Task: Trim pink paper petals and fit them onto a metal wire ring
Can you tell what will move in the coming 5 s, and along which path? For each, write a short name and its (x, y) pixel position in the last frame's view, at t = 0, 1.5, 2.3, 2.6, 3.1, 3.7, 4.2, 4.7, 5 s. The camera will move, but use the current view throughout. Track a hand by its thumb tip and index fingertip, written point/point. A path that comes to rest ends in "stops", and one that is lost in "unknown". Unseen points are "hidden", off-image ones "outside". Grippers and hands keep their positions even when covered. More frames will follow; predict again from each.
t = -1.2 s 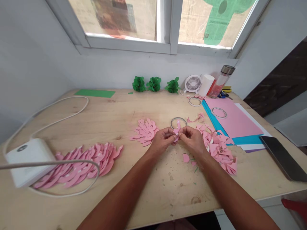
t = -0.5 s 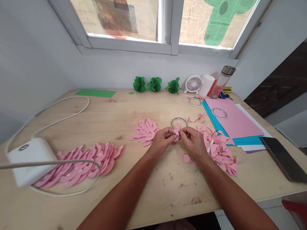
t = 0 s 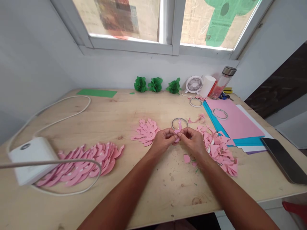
curved pink paper petal: (178, 130) (178, 127) (175, 125) (175, 125) (176, 125) (175, 124) (176, 125) stops
left hand: (181, 137)/(178, 137) (178, 133)/(177, 134) (174, 132)/(173, 132) stops
right hand: (178, 134)/(179, 137) (180, 134)/(181, 137) (184, 132)/(183, 133) (182, 131)/(183, 133) (184, 131)/(184, 132) (182, 131)/(183, 132) (184, 131)/(183, 132) stops

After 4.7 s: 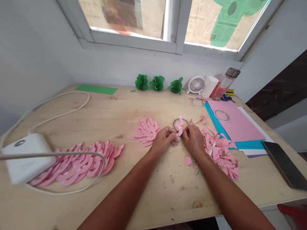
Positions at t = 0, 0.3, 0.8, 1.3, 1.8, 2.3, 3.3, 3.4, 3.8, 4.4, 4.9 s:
left hand: (177, 134)/(176, 134) (177, 134)/(175, 134) (175, 131)/(175, 131) (178, 132)/(177, 132) (180, 134)/(181, 133) (180, 135)/(181, 136) (177, 136)/(180, 136) (177, 136)/(181, 136) (178, 137)/(182, 137) (176, 135)/(178, 127) (179, 134)/(178, 133)
right hand: (185, 131)/(185, 134) (186, 130)/(186, 132) (185, 130)/(184, 133) (182, 132)/(185, 142) (182, 131)/(185, 142) (182, 132)/(184, 143) (184, 131)/(181, 137) stops

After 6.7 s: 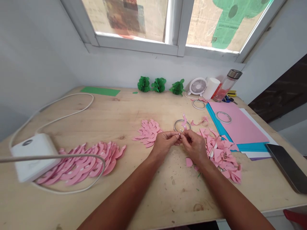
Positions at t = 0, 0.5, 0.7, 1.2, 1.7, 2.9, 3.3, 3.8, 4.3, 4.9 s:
curved pink paper petal: (184, 125) (184, 125) (184, 125) (181, 127) (185, 127) (183, 128) (184, 127) (182, 130) (174, 135) (173, 138)
left hand: (181, 137)/(183, 135) (181, 136)/(183, 135) (180, 136)/(183, 136) (179, 134)/(181, 134) (180, 136)/(182, 136) (182, 136)/(180, 140) (184, 139)/(183, 135) (180, 133)/(180, 132) (179, 133)/(178, 126) (176, 132)/(173, 131)
right hand: (183, 136)/(181, 138) (182, 137)/(181, 140) (182, 137)/(180, 140) (184, 135)/(181, 137) (186, 131)/(184, 134) (185, 132)/(183, 137) (183, 133)/(184, 137) (184, 132)/(184, 137) (179, 138)/(178, 142) (190, 131)/(187, 131)

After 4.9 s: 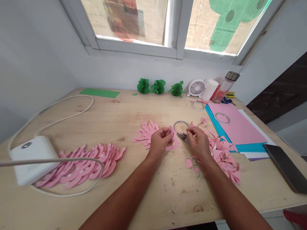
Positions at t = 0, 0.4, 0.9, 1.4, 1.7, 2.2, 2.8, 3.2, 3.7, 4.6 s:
right hand: (189, 133)/(187, 132) (188, 133)/(184, 132) (183, 131)/(179, 131) (182, 131)/(181, 133) (183, 130)/(182, 132) (185, 127)/(183, 129) (176, 130)/(173, 130) (177, 130)/(172, 130) stops

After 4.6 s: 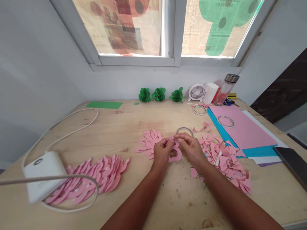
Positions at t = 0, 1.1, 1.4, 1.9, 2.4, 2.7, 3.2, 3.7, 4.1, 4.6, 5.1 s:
curved pink paper petal: (175, 150) (174, 149) (174, 149) (172, 149) (170, 148) (172, 147) (179, 151) (177, 147) (180, 147) (186, 151) (187, 152)
left hand: (177, 140)/(176, 141) (175, 139)/(175, 140) (174, 139)/(175, 141) (172, 139)/(171, 144) (170, 139)/(169, 146) (172, 139)/(171, 145) (180, 143)/(181, 146) (179, 142)/(178, 148) (180, 144)/(181, 149) (183, 151)/(188, 152) (184, 152)/(190, 155)
right hand: (179, 139)/(173, 137) (177, 140)/(173, 137) (177, 140)/(172, 137) (175, 143)/(170, 138) (176, 145)/(169, 138) (178, 143)/(173, 137) (180, 139)/(179, 140) (192, 131)/(189, 130) (188, 138)/(186, 138) stops

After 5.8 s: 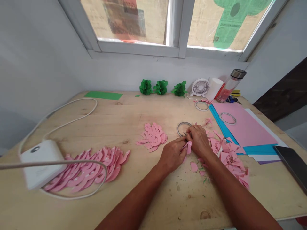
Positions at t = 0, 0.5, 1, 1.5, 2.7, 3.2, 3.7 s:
curved pink paper petal: (188, 148) (188, 148) (188, 148) (188, 148) (188, 146) (188, 146) (176, 134)
left hand: (186, 148)/(192, 150) (186, 148)/(192, 147) (187, 147)/(192, 148) (187, 148)/(192, 147) (185, 146)/(190, 144) (185, 147)/(191, 144) (177, 134)/(179, 140)
right hand: (188, 134)/(187, 135) (188, 134)/(187, 135) (188, 134)/(188, 136) (188, 135)/(187, 136) (190, 130)/(186, 125) (191, 132)/(184, 122) (190, 129)/(186, 125)

